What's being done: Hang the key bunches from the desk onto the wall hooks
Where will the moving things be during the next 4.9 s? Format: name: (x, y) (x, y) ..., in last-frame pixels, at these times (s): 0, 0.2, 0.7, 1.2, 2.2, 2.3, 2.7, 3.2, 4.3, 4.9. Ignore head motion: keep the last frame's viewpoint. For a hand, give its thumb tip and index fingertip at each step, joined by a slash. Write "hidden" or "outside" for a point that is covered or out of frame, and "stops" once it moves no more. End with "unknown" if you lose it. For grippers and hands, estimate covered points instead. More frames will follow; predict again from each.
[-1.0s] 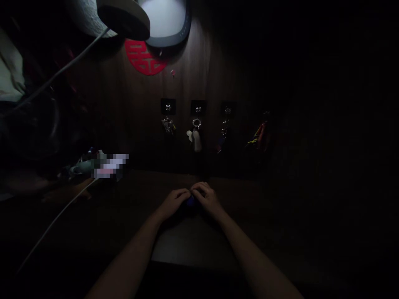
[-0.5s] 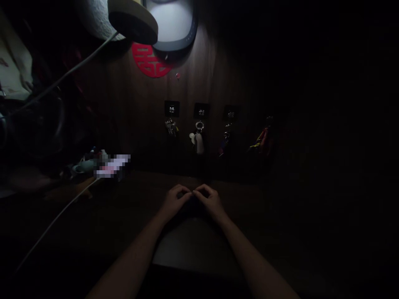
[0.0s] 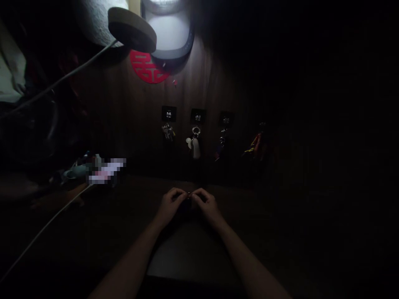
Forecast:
key ring with bright blue fob: (189, 200) (198, 190) (229, 154) (228, 137) (223, 137) stops
left hand: (185, 194)/(186, 195) (182, 198)/(183, 194) (182, 203)/(186, 203) (182, 202)/(185, 203) (182, 201)/(185, 202) (182, 201)/(185, 202) (186, 213)/(189, 215) unknown
right hand: (193, 194)/(192, 197) (205, 183)/(204, 186) (234, 145)/(234, 148) (233, 128)/(233, 131) (211, 197)/(212, 203) (210, 199)/(211, 205) (197, 218)/(196, 221) (239, 204)/(226, 171) (190, 201)/(187, 200) (188, 172)/(181, 168)

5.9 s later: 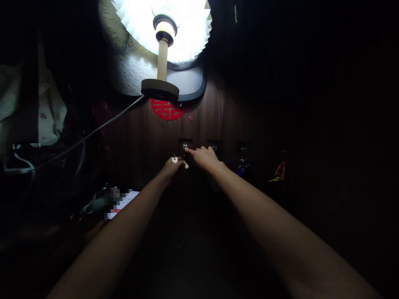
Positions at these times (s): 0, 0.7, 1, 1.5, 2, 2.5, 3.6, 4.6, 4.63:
silver keys with yellow tag: (178, 161) (168, 236) (173, 235) stops
grey fob keychain with white charm: (213, 177) (213, 177) (213, 177) (213, 177) (214, 171) (216, 173) (199, 211) (210, 239) (210, 239)
black-headed car key: hidden hidden hidden hidden hidden (223, 171) (207, 266) stops
left hand: (185, 167)/(183, 163) (158, 232)/(161, 231) (153, 238)/(155, 238) (208, 184)/(199, 174) (222, 172)/(217, 170) (220, 159)/(225, 164) (212, 204)/(205, 200) (216, 207)/(214, 196) (214, 196)/(211, 185)
right hand: (194, 156)/(186, 150) (213, 276)/(204, 264) (182, 256)/(175, 245) (233, 185)/(223, 178) (227, 161)/(216, 151) (223, 165)/(215, 151) (231, 164)/(216, 152) stops

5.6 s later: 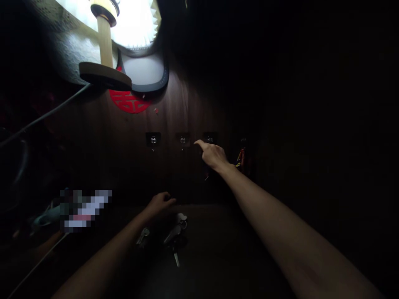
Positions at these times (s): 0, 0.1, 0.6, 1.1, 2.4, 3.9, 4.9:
key ring with bright blue fob: hidden (209, 159) (208, 160) (208, 157) hidden (183, 214) (183, 214)
silver keys with yellow tag: (143, 238) (143, 238) (143, 238) (143, 238) (143, 238) (143, 238) (147, 227)
keys with red and yellow cord: (241, 158) (241, 158) (241, 158) (241, 158) (242, 159) (216, 230) (181, 239)
left hand: (175, 199)/(172, 201) (169, 208)/(166, 206) (215, 163)/(205, 158) (220, 156)/(219, 158) (236, 170)/(225, 161) (212, 211)/(209, 205) (168, 248)/(173, 233)
right hand: (204, 152)/(193, 145) (213, 154)/(202, 147) (214, 170)/(209, 161) (226, 153)/(214, 143) (243, 168)/(241, 158) (246, 169)/(237, 155) (194, 229)/(189, 224)

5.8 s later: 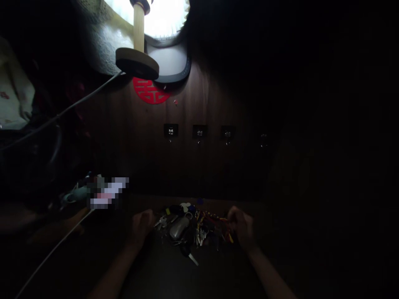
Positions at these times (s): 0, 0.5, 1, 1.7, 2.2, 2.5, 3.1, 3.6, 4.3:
keys with dark blue fob: (200, 202) (200, 202) (200, 202) (203, 204) (205, 206) (203, 205) (228, 194) (263, 161) (261, 151)
left hand: (148, 211)/(147, 230) (133, 202)/(141, 224) (140, 202)/(146, 217) (153, 212)/(156, 212) stops
right hand: (235, 207)/(231, 222) (238, 206)/(230, 227) (225, 209)/(220, 220) (198, 206)/(194, 202) (205, 207)/(204, 204) (204, 208)/(204, 207) (228, 189)/(226, 188) (262, 155)/(262, 159) (260, 159)/(260, 160)

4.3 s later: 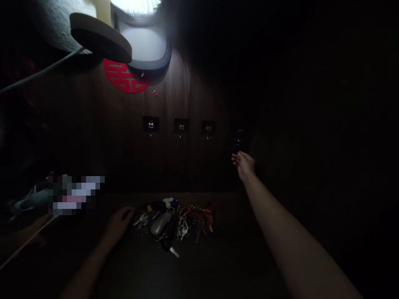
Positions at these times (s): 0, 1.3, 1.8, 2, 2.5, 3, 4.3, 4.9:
key ring with bright blue fob: (175, 203) (175, 203) (175, 203) (175, 203) (175, 203) hidden (173, 203) (179, 212)
grey fob keychain with white charm: (162, 220) (164, 218) (162, 221) (166, 217) (164, 214) (166, 211) hidden hidden
keys with red and yellow cord: (195, 219) (184, 224) (196, 223) (198, 224) (198, 224) (198, 224) (202, 224) (202, 224)
left hand: (135, 210)/(137, 211) (164, 213)/(165, 211) (148, 213)/(155, 207) (160, 213)/(167, 206) (169, 218)/(167, 222) (167, 212)/(169, 210) (165, 203)/(167, 206) (171, 205)/(173, 204)
right hand: (237, 152)/(237, 153) (185, 216)/(183, 213) (198, 208)/(193, 208) (203, 209)/(196, 212) (196, 207)/(191, 206) (181, 213)/(178, 203) (186, 201)/(182, 196) (180, 203)/(179, 204)

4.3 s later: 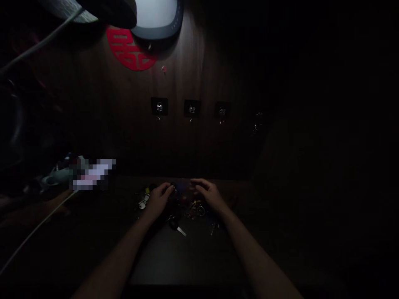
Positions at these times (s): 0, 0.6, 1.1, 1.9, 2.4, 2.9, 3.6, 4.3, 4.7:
key ring with bright blue fob: (181, 187) (187, 196) (192, 190) (182, 195) (205, 183) (249, 158) (255, 142) (256, 132) (256, 132)
left hand: (174, 186)/(175, 190) (179, 189)/(181, 189) (185, 197)/(187, 189) (179, 188)/(178, 189) (174, 186)/(176, 188) (177, 189)/(179, 191) (177, 189)/(180, 191) (177, 190)/(180, 194) (178, 193)/(181, 196)
right hand: (194, 186)/(190, 181) (188, 188)/(187, 188) (195, 182)/(195, 183) (183, 190)/(182, 190) (206, 174)/(205, 177) (251, 146)/(251, 150) (257, 132)/(257, 134) (238, 163)/(236, 163) (213, 178)/(212, 178)

